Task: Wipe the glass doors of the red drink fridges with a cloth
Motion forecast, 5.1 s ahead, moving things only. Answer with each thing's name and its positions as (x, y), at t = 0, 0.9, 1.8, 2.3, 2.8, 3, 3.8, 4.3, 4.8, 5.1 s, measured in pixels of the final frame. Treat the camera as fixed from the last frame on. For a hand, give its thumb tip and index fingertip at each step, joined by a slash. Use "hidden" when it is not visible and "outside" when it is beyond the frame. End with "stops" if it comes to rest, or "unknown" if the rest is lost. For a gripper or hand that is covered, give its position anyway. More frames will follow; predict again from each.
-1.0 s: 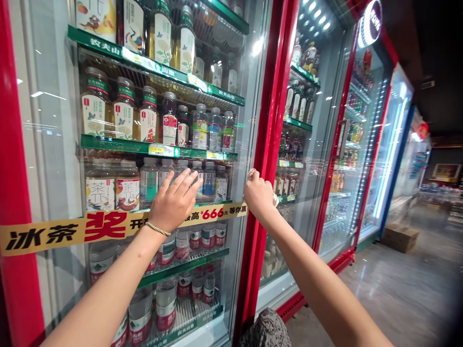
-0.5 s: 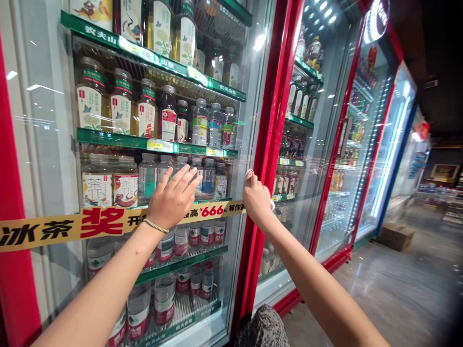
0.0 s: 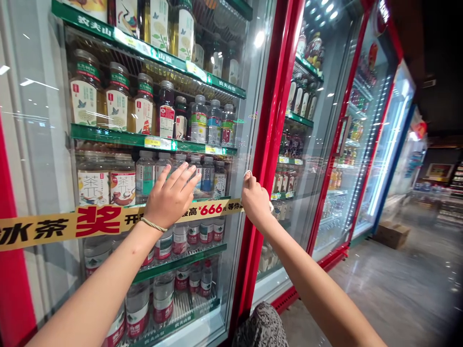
small white cloth: (247, 175) (248, 187) (219, 191) (213, 187) (214, 183) (224, 177) (230, 177) (241, 173) (234, 169) (230, 166)
right hand: (250, 190)/(249, 174) (247, 200)/(247, 184) (227, 203)/(223, 186) (216, 203)/(211, 185) (215, 202)/(208, 185) (222, 196)/(216, 179) (236, 192)/(230, 172) (236, 189)/(235, 168) unknown

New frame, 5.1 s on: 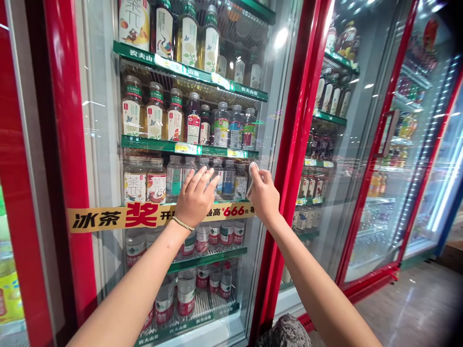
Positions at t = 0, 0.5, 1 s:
small white cloth: (252, 170) (228, 177) (237, 159)
left hand: (210, 192)/(221, 177) (205, 188)/(214, 174) (202, 190)/(212, 177)
right hand: (251, 188)/(246, 170) (242, 183)/(231, 167) (237, 176)/(228, 158)

